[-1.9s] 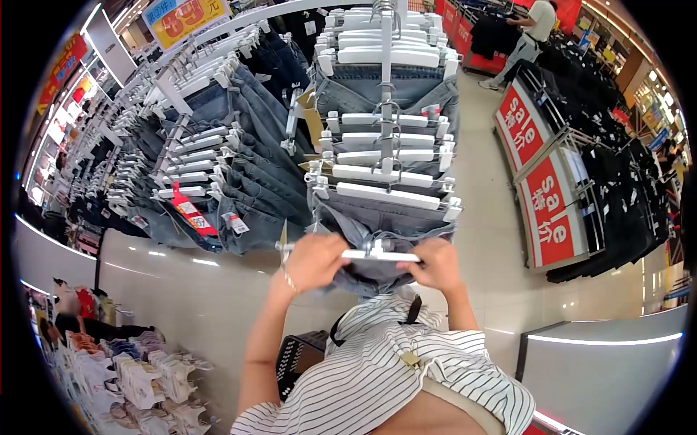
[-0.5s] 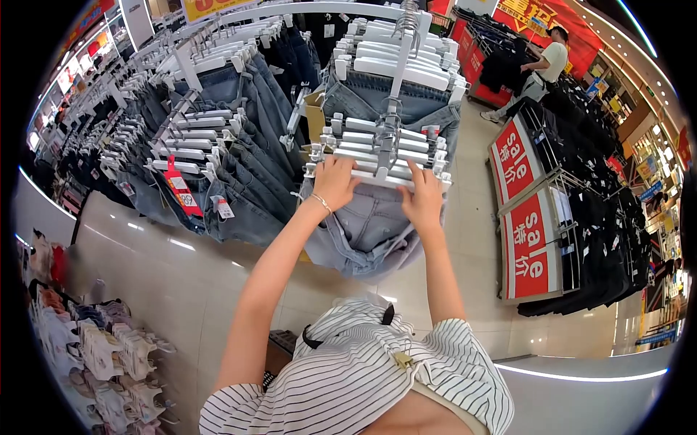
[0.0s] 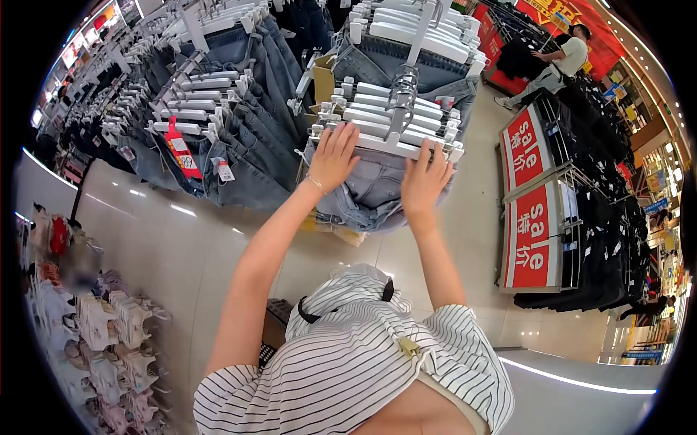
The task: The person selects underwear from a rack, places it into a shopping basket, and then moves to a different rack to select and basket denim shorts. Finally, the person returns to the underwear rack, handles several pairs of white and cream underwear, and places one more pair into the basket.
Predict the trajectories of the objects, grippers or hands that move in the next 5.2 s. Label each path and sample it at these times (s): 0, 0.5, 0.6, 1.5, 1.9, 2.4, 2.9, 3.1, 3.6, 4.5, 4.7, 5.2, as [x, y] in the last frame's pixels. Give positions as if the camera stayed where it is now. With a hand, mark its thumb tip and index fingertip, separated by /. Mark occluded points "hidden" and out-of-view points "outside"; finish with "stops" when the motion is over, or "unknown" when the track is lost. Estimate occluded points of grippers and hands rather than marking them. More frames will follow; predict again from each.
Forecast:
grey denim shorts on a hanger: [375, 186] [362, 192] [152, 351] stops
black shopping basket with orange handle: [273, 326] [273, 326] [273, 326] [212, 385] [220, 409] [223, 427] [188, 389] [184, 373] [161, 364] [159, 398] [155, 402] [149, 407]
left hand: [356, 159]/[358, 131] [322, 236]/[326, 214] [307, 263]/[304, 250] [290, 372]/[290, 373] [309, 414]/[316, 432] [274, 374]/[289, 391] [249, 346]/[233, 348] [253, 319]/[250, 321] [231, 317]/[232, 318] [174, 349]/[176, 350] [167, 357]/[170, 359] [159, 377]/[161, 383]
right hand: [412, 160]/[426, 142] [382, 238]/[386, 216] [369, 244]/[373, 223] [257, 312]/[252, 319] [260, 315]/[259, 321] [304, 363]/[300, 374] [247, 316]/[241, 313] [244, 303]/[238, 300] [221, 302]/[217, 301] [165, 339]/[160, 338] [159, 348]/[155, 348] [151, 370]/[148, 371]

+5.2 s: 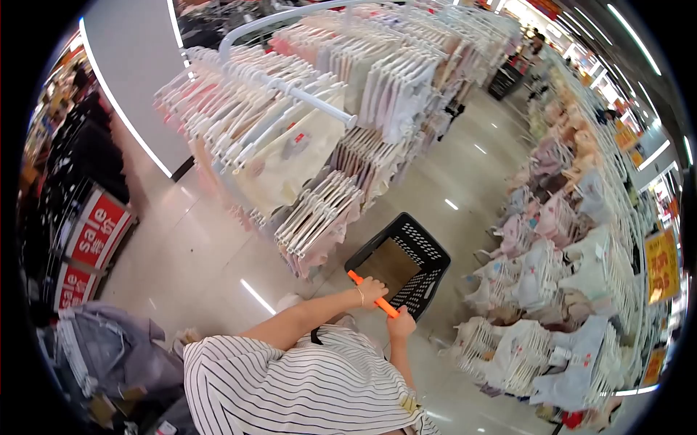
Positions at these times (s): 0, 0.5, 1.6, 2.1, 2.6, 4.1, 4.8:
black shopping basket with orange handle: [397, 266] [407, 252] [407, 200] stops
cream underwear with red tag: [289, 163] [289, 163] [292, 152] [305, 173] [296, 142] [289, 155] [306, 176]
light blue underwear: hidden hidden hidden [271, 121] [271, 121] [268, 128] [282, 147]
left hand: [375, 305]/[380, 294] [304, 248]/[292, 235] [255, 164]/[255, 161] [256, 185]/[254, 195] [263, 170]/[222, 173] [245, 172]/[222, 164] [267, 182]/[253, 174]
right hand: [392, 313]/[399, 312] [410, 296]/[417, 293] [324, 131]/[330, 118] [345, 115]/[335, 115] [336, 99]/[336, 95] [316, 97]/[317, 84] [324, 107]/[318, 105]

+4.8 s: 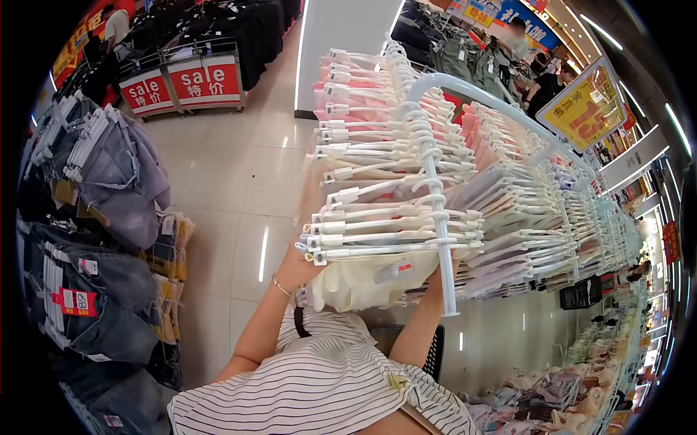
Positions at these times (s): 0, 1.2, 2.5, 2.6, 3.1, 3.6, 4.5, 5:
cream underwear with red tag: [376, 277] [374, 280] [364, 287] [364, 284] [377, 290] [383, 290] [389, 299] [387, 283]
light blue underwear: [381, 248] [379, 247] [366, 242] [372, 237] [384, 243] [379, 276] [367, 346] [383, 342]
left hand: [339, 255]/[336, 234] [315, 253]/[332, 243] [319, 267]/[350, 260] [329, 276]/[352, 267] [338, 280]/[365, 275] [340, 297]/[368, 287] unknown
right hand: [451, 236]/[449, 221] [444, 267]/[431, 249] [388, 291]/[387, 277] [388, 298]/[389, 283] [404, 307]/[421, 295] [375, 334]/[376, 322] [385, 347]/[384, 329] [412, 312]/[412, 306]

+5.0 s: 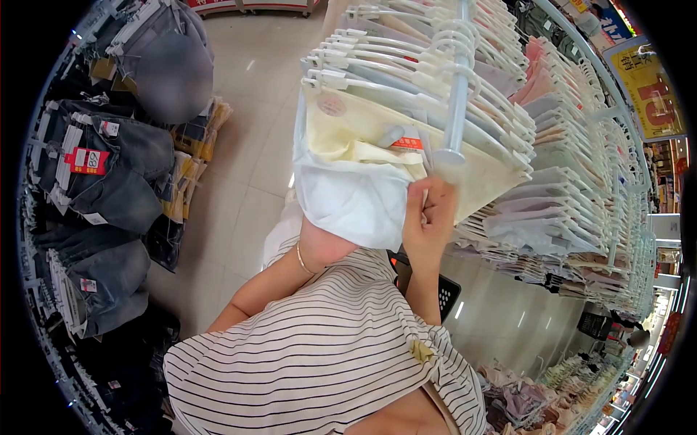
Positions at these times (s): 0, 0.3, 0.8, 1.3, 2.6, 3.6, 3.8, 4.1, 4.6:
cream underwear with red tag: [387, 141] [383, 157] [381, 144] [385, 146] [380, 134] [381, 147] [382, 149] stops
light blue underwear: [351, 201] [321, 185] [342, 178] [353, 191] [338, 153] [329, 174] [338, 181] [337, 188] [343, 191]
left hand: [322, 170]/[366, 160] [314, 182]/[353, 163] [364, 223]/[369, 183] [358, 222]/[357, 191] [351, 196]/[352, 182] [341, 202]/[348, 176] [342, 206]/[349, 179] [339, 209]/[346, 182] [358, 220]/[350, 181]
right hand: [407, 190]/[410, 183] [358, 222]/[356, 202] [397, 184]/[392, 185] [398, 195]/[390, 189] [409, 180]/[401, 176] [396, 215]/[387, 201] [398, 218]/[389, 202] [397, 220]/[385, 207] [389, 226]/[379, 205]

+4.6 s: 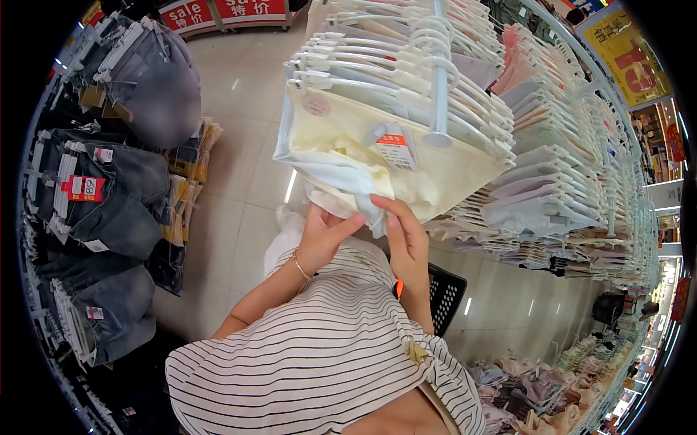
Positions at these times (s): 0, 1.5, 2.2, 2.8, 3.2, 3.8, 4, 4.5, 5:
cream underwear with red tag: [377, 149] [380, 157] [392, 139] [416, 166] stops
light blue underwear: [343, 178] [307, 145] [459, 131] stops
left hand: [359, 217]/[347, 180] [355, 199]/[352, 181] [384, 192]/[391, 188] [424, 195]/[429, 188] [458, 219]/[441, 208] [455, 210]/[439, 214] [450, 208]/[440, 214] [443, 211]/[440, 211] [451, 220]/[438, 214]
right hand: [389, 219]/[378, 200] [405, 221]/[404, 198] [467, 157]/[484, 152] [486, 192]/[493, 181] [487, 210]/[497, 212] [472, 214]/[485, 217] [474, 216]/[485, 218] [459, 218]/[477, 212] [464, 222]/[474, 217]

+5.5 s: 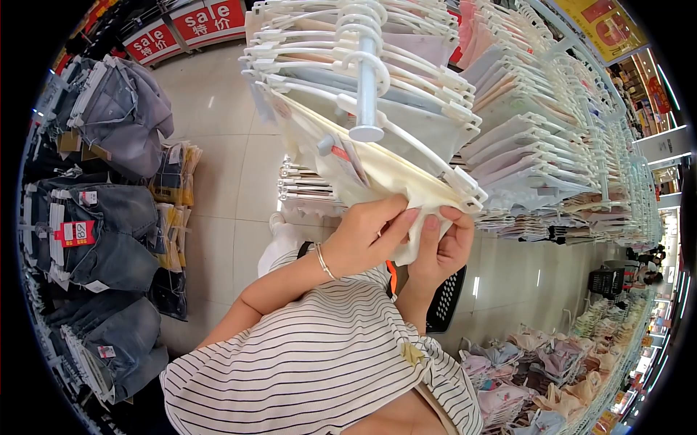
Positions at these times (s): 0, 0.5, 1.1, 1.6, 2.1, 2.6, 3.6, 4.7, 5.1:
cream underwear with red tag: [370, 175] [372, 173] [372, 176] [369, 174] [365, 182] [361, 192] [358, 187] [358, 195] [364, 187]
left hand: [412, 217]/[404, 222] [411, 219]/[408, 225] [417, 239]/[411, 229] [401, 220]/[412, 197] [394, 238]/[424, 213] [390, 266]/[419, 250] [398, 251]/[407, 217] [391, 277]/[400, 260] [388, 274]/[398, 258]
right hand: [432, 218]/[443, 210] [440, 216]/[452, 198] [447, 215]/[457, 193] [449, 212]/[461, 197] [450, 213]/[460, 199] [456, 213]/[463, 193] [454, 220]/[464, 196] [446, 222]/[465, 200] [423, 223]/[463, 206]

